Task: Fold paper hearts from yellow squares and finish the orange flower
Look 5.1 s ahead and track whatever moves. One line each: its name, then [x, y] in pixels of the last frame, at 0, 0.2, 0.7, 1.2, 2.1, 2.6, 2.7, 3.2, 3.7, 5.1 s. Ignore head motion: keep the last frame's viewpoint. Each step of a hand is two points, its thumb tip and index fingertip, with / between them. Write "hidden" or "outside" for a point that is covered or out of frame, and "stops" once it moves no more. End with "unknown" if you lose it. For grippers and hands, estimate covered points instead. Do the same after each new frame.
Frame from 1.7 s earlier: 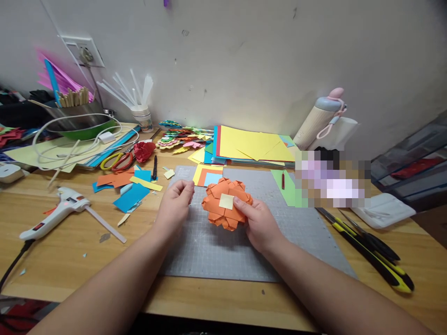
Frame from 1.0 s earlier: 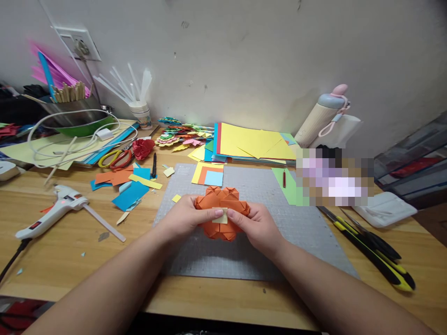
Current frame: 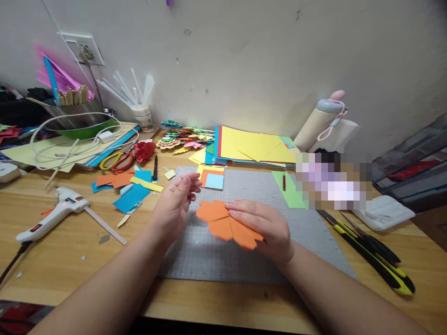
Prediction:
orange paper flower: [229, 220] [225, 235] [217, 239] [222, 238] [245, 184] [225, 225] [221, 229] [217, 233] [226, 212] [224, 211]
left hand: [189, 175]/[199, 176] [201, 183]/[194, 192] [210, 201]/[203, 205] [190, 183]/[186, 190] [213, 198]/[197, 211] unknown
right hand: [241, 227]/[228, 215] [240, 235]/[224, 234] [228, 238]/[217, 239] [237, 237]/[221, 237] [251, 188]/[245, 183] [242, 225]/[227, 220] [239, 227]/[224, 225] [231, 234]/[219, 233] [235, 216]/[223, 213] [228, 208]/[221, 212]

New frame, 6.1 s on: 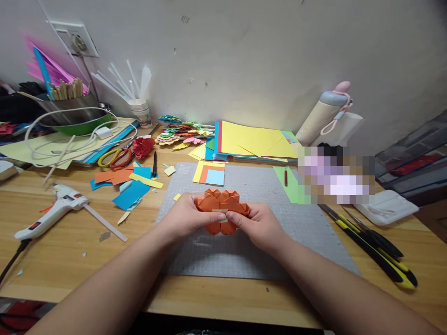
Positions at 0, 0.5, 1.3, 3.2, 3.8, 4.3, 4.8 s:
orange paper flower: [221, 212] [228, 229] [235, 248] [228, 237] [231, 212] [225, 214] [223, 204]
left hand: [228, 216]/[222, 218] [221, 227]/[226, 228] [218, 247]/[226, 252] [211, 231]/[224, 239] [201, 200]/[220, 182] [228, 215]/[225, 217] [227, 205]/[227, 209]
right hand: [227, 215]/[222, 221] [269, 227]/[245, 186] [236, 221]/[243, 240] [268, 201]/[220, 191] [239, 207]/[231, 206] [231, 210]/[230, 210] [228, 207]/[227, 210]

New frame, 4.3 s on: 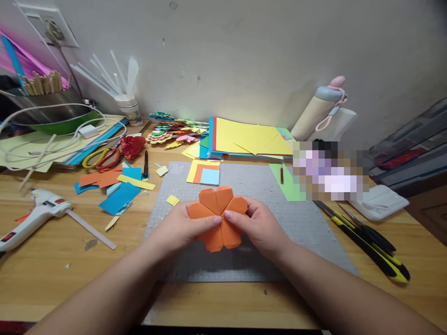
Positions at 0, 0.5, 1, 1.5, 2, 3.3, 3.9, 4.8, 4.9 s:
orange paper flower: [220, 218] [218, 207] [223, 207] [221, 216] [221, 218] [215, 207] [215, 207] [219, 199] [221, 197]
left hand: [223, 218]/[220, 220] [222, 208]/[222, 211] [219, 207]/[219, 208] [211, 195]/[207, 204] [211, 199]/[207, 208] [217, 202]/[217, 201] [220, 206]/[219, 203] [200, 204]/[226, 199] [196, 199]/[213, 180]
right hand: [226, 213]/[225, 213] [223, 210]/[222, 212] [225, 206]/[220, 204] [222, 216]/[218, 211] [221, 216]/[218, 213] [224, 211]/[219, 207] [224, 212]/[219, 210] [230, 203]/[221, 194] [229, 202]/[222, 192]

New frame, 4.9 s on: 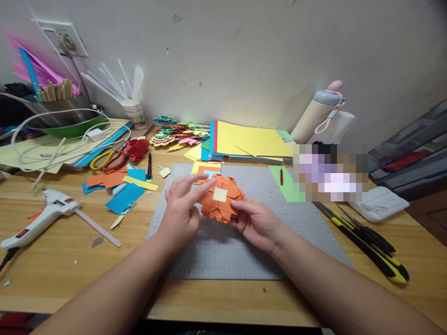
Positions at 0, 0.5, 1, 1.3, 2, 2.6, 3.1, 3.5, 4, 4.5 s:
orange paper flower: [221, 196] [216, 207] [218, 215] [218, 209] [219, 208] [216, 210] [216, 212] [218, 209] [225, 201] [241, 189]
left hand: [197, 199]/[213, 180] [221, 208]/[218, 207] [224, 212]/[222, 214] [221, 207]/[222, 207] [218, 203]/[217, 198] [222, 207]/[221, 205] [221, 210]/[221, 209] [221, 207]/[220, 205] [196, 183]/[200, 186] [188, 185]/[198, 185]
right hand: [229, 202]/[222, 192] [221, 214]/[215, 204] [220, 218]/[214, 213] [219, 214]/[215, 209] [225, 207]/[220, 200] [221, 213]/[217, 210] [220, 216]/[218, 215] [224, 209]/[221, 205] [229, 201]/[225, 196] [243, 188]/[242, 184]

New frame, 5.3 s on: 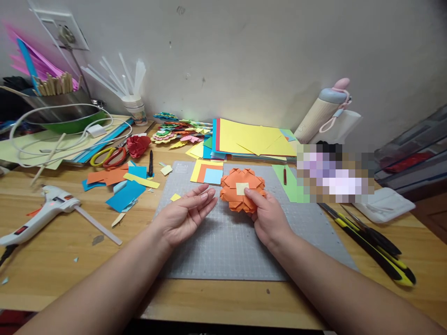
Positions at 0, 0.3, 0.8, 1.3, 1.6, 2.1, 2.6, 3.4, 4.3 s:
orange paper flower: [242, 190] [245, 187] [243, 187] [248, 186] [246, 187] [239, 189] [251, 195] [249, 185] [252, 180]
left hand: [206, 198]/[207, 186] [218, 205]/[210, 169] [208, 195]/[193, 161] [185, 179]/[186, 174] [177, 178]/[181, 175] [176, 180]/[187, 180] [159, 171]/[175, 170] [224, 301]/[219, 299] [206, 202]/[216, 206]
right hand: [245, 188]/[244, 184] [247, 185]/[248, 184] [245, 187]/[245, 184] [250, 186]/[250, 183] [249, 185]/[249, 184] [245, 189]/[241, 184] [255, 193]/[243, 185] [254, 185]/[245, 177] [255, 182]/[258, 172]

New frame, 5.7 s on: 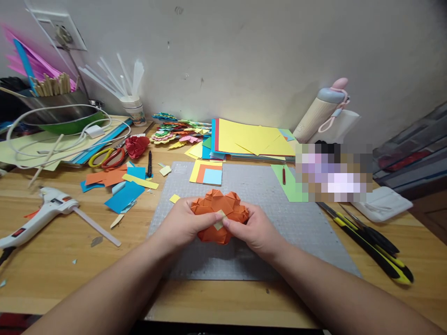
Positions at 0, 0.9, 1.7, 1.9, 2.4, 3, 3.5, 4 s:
orange paper flower: [219, 217] [221, 216] [222, 220] [220, 219] [221, 207] [223, 212] [218, 201] [223, 198]
left hand: [227, 215]/[226, 209] [227, 214]/[224, 212] [228, 215]/[224, 218] [227, 214]/[223, 215] [224, 207]/[224, 202] [227, 214]/[225, 214] [222, 201]/[223, 197] [208, 199]/[211, 200]
right hand: [222, 220]/[219, 216] [222, 218]/[217, 209] [223, 220]/[219, 214] [222, 219]/[218, 213] [225, 211]/[221, 203] [225, 216]/[219, 208] [227, 211]/[222, 200] [245, 189]/[235, 188]

